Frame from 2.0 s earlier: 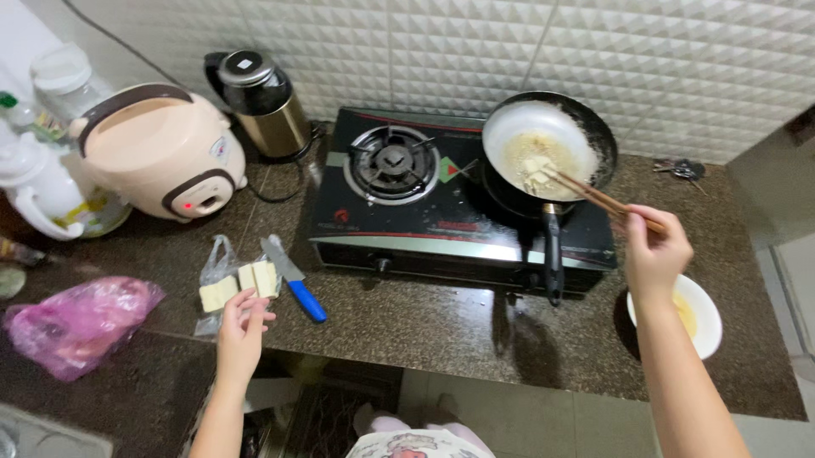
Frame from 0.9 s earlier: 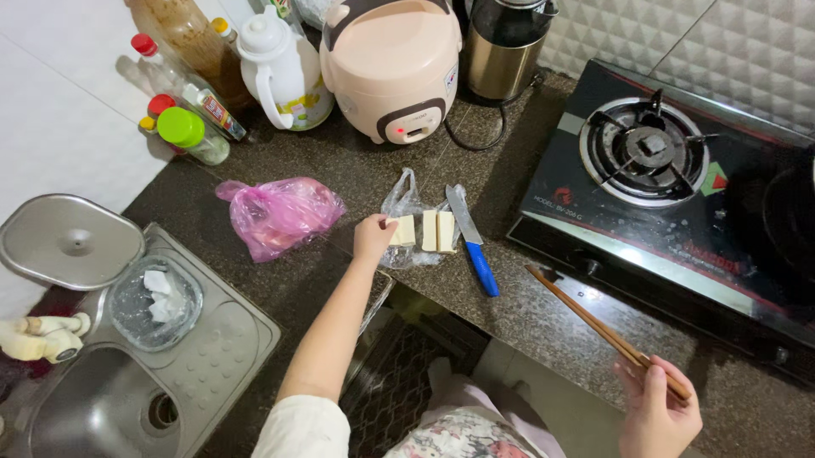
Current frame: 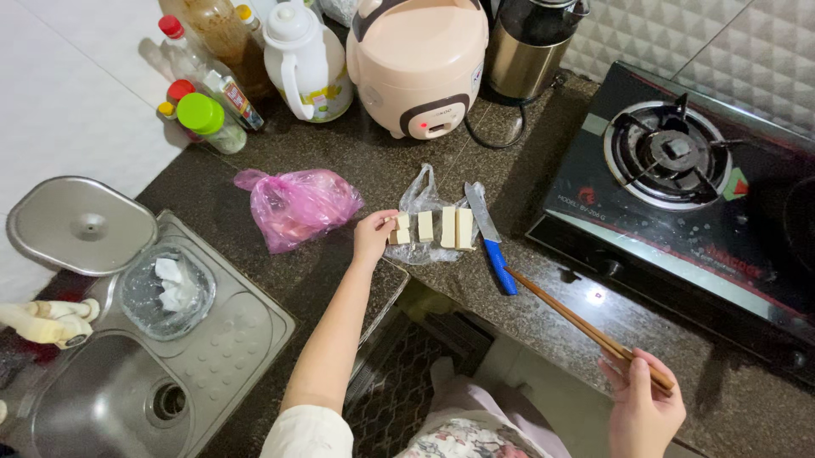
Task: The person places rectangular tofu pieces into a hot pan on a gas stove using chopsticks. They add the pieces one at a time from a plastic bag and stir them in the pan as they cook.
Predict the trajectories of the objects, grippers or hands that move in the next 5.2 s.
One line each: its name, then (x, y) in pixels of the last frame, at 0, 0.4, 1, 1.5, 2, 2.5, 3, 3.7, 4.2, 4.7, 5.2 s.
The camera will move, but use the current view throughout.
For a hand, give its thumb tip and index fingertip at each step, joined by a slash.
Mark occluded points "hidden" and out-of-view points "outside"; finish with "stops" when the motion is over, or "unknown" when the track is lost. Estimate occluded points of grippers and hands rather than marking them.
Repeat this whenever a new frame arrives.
wooden chopsticks: (590, 328) (575, 320) (575, 323) (588, 326) (672, 331) outside outside outside outside outside outside
white tofu piece: (402, 223) (428, 227) (491, 254) (522, 261) (641, 256) outside outside outside outside hidden hidden
white tofu piece: hidden hidden (482, 262) (512, 269) (626, 270) (627, 243) (569, 239) (696, 252) (795, 307) outside outside
left hand: (393, 222)/(396, 213) (427, 232)/(428, 220) (477, 254)/(480, 242) (505, 259)/(513, 242) (616, 256)/(634, 236) (617, 241)/(622, 227) (561, 246)/(561, 236) (685, 259)/(688, 223) outside (718, 277)/(745, 248) (598, 268)/(600, 243)
right hand: (642, 362)/(636, 353) (630, 358)/(627, 344) (638, 364)/(631, 349) (654, 371)/(641, 359) (742, 392)/(726, 379) outside outside outside outside outside outside

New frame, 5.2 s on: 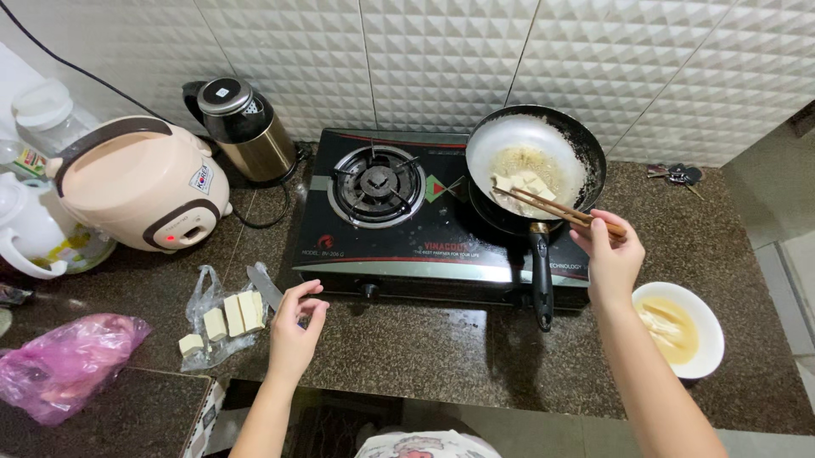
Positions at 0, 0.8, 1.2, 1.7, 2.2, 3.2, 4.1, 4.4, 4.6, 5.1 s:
wooden chopsticks: (563, 211) (566, 200) (564, 201) (498, 270) (435, 323) (356, 364) (346, 351) (362, 344) (390, 338) (435, 321)
white tofu piece: (191, 343) (191, 343) (191, 343) (191, 343) (212, 336) (215, 352) (198, 361) (215, 348) (244, 331) (320, 294)
white tofu piece: hidden hidden hidden hidden hidden hidden (222, 360) (231, 351) (250, 336) (317, 301)
left hand: (324, 306)/(317, 284) (314, 312)/(312, 294) (297, 321)/(293, 304) (211, 364)/(204, 349) (222, 345)/(211, 322) (239, 358)/(218, 336) (234, 365)/(222, 346) (242, 359)/(230, 332) (258, 347)/(249, 316) (323, 315)/(325, 275)
right hand: (600, 220)/(596, 213) (597, 206)/(593, 200) (589, 212)/(588, 206) (546, 297)/(542, 294) (476, 340)/(471, 334) (397, 366)/(393, 362) (392, 358)/(390, 344) (412, 349)/(408, 343) (441, 345)/(433, 342) (494, 341)/(484, 335)

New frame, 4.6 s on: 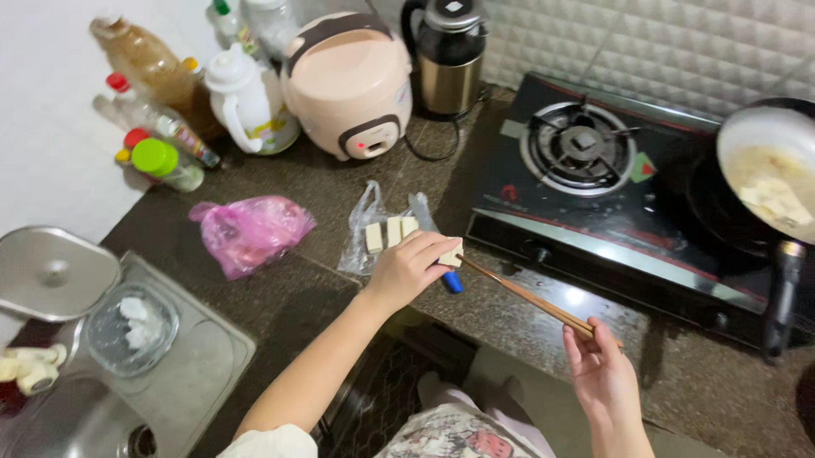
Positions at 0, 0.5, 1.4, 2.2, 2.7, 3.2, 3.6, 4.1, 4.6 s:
wooden chopsticks: (540, 303) (595, 301) outside outside (740, 305) (774, 300) outside outside outside
white tofu piece: (452, 253) (563, 240) outside outside outside outside hidden hidden hidden
white tofu piece: (448, 260) (541, 246) (542, 199) (517, 219) (647, 231) (676, 227) (788, 181) (795, 173) (797, 185)
left hand: (450, 272)/(456, 241) (536, 261)/(563, 222) (541, 210)/(538, 186) (517, 230)/(513, 207) (655, 248)/(670, 171) (690, 252)/(710, 179) (597, 250)/(600, 231) (515, 246)/(515, 235) (502, 248)/(502, 237)
right hand: (602, 327)/(590, 322) (665, 342)/(651, 333) outside outside outside outside outside outside outside

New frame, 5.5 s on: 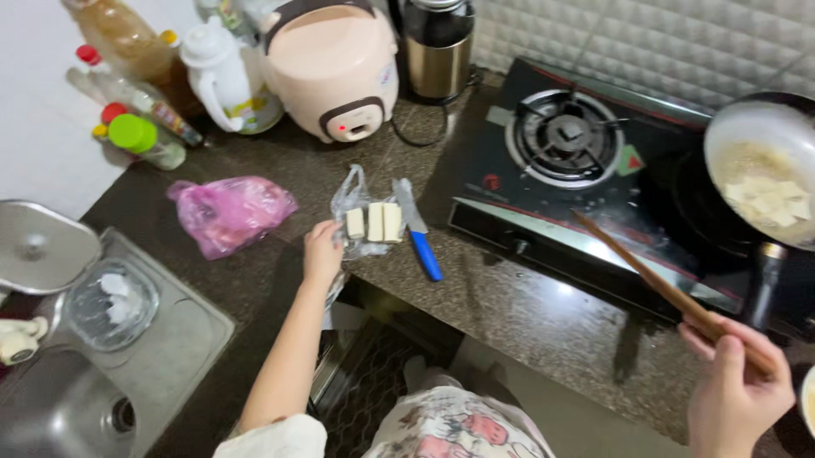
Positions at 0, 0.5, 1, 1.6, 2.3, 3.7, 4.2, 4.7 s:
wooden chopsticks: (672, 294) (616, 328) (603, 334) (551, 313) (478, 290) outside outside outside
white tofu piece: (355, 218) (359, 218) (364, 220) (360, 223) (367, 244) (747, 200) outside (806, 218)
white tofu piece: hidden hidden hidden hidden (372, 252) (464, 249) (519, 270) (531, 255)
white tofu piece: hidden hidden hidden hidden (363, 259) (474, 256) (540, 276) (554, 260)
white tofu piece: hidden hidden hidden hidden (362, 266) (472, 263) (538, 284) (554, 268)
left hand: (337, 240)/(339, 224) (366, 229)/(360, 210) (369, 229)/(364, 213) (362, 227)/(360, 215) (361, 247)/(363, 231) (468, 237)/(481, 232) (535, 268)/(540, 255) (550, 250)/(554, 239)
right hand: (731, 338)/(722, 335) (666, 372)/(659, 368) (650, 379)/(643, 374) (596, 352)/(592, 348) (533, 319)/(530, 309) outside outside outside

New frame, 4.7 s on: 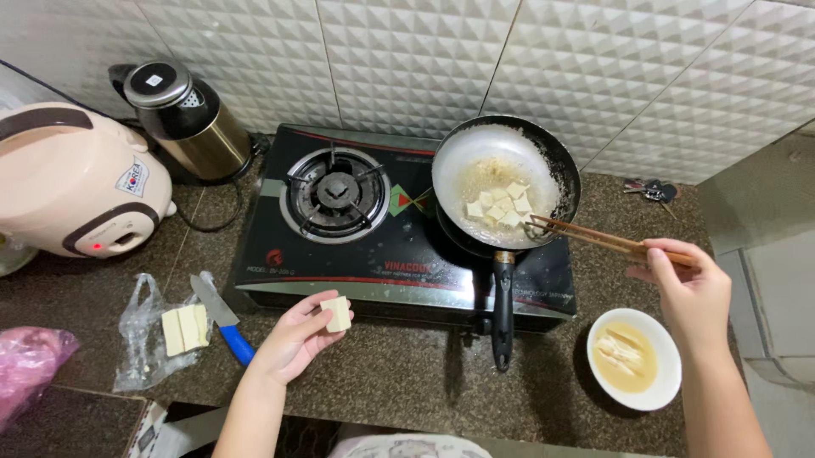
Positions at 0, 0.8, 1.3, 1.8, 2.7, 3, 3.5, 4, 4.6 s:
wooden chopsticks: (611, 242) (477, 322) (479, 320) (596, 279) (589, 261) (551, 307) (495, 329) (500, 310) (578, 269)
white tofu piece: (335, 309) (354, 294) (374, 293) (516, 229) (506, 231) (512, 232) (512, 232) (512, 232) hidden
white tofu piece: (336, 317) (339, 313) (353, 314) (354, 281) (350, 289) (358, 287) (363, 298) (399, 274) (486, 236)
white tofu piece: (337, 326) (355, 316) (367, 319) (360, 290) (356, 299) (366, 296) (376, 309) (378, 303) (345, 278)
left hand: (325, 311)/(336, 294) (344, 310)/(354, 283) (359, 315)/(365, 264) (350, 278)/(361, 268) (348, 296)/(356, 271) (361, 298)/(366, 273) (370, 317)/(373, 268) (370, 313)/(370, 258) (333, 278)/(338, 261)
right hand: (656, 249)/(650, 243) (552, 340)/(540, 326) (550, 335)/(539, 327) (650, 308)/(643, 300) (631, 273)/(626, 268) (616, 322)/(606, 318) (568, 348)/(557, 335) (576, 335)/(563, 334) (618, 278)/(612, 271)

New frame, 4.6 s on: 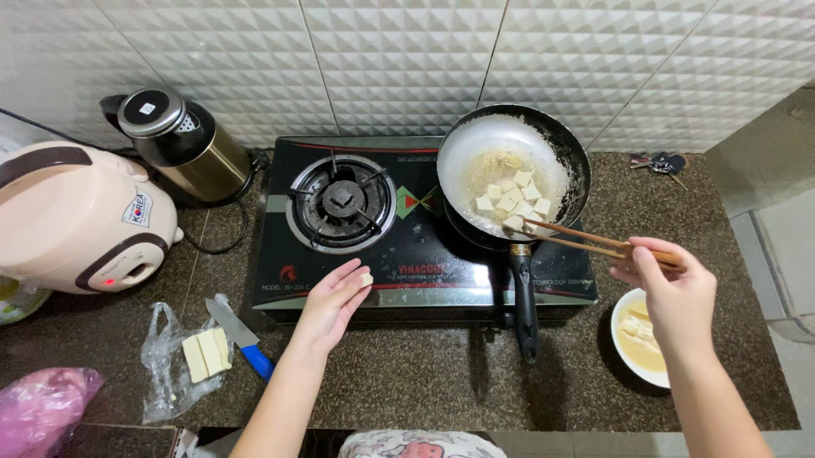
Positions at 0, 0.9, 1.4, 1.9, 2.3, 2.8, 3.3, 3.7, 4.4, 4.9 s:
wooden chopsticks: (601, 246) (534, 285) (546, 286) (577, 242) (573, 241) (581, 239) (574, 244) (580, 231) (521, 259) (416, 312)
white tofu piece: (365, 279) (404, 279) (436, 261) (498, 211) (492, 216) (495, 211) (493, 211) (493, 208) hidden hidden
left hand: (356, 279)/(358, 263) (407, 299)/(378, 236) (435, 305)/(423, 257) (368, 300)/(358, 263) (343, 312)/(334, 281) (317, 321)/(310, 293) (320, 325)/(315, 297) (312, 327)/(306, 302) (164, 374)/(153, 360) (216, 328)/(213, 314)
right hand: (643, 250)/(636, 243) (620, 285)/(608, 283) (615, 291)/(599, 289) (624, 262)/(618, 254) (623, 256)/(616, 248) (624, 254)/(619, 247) (610, 265)/(604, 252) (628, 244)/(622, 235) (581, 287)/(574, 282) (466, 324)/(459, 323)

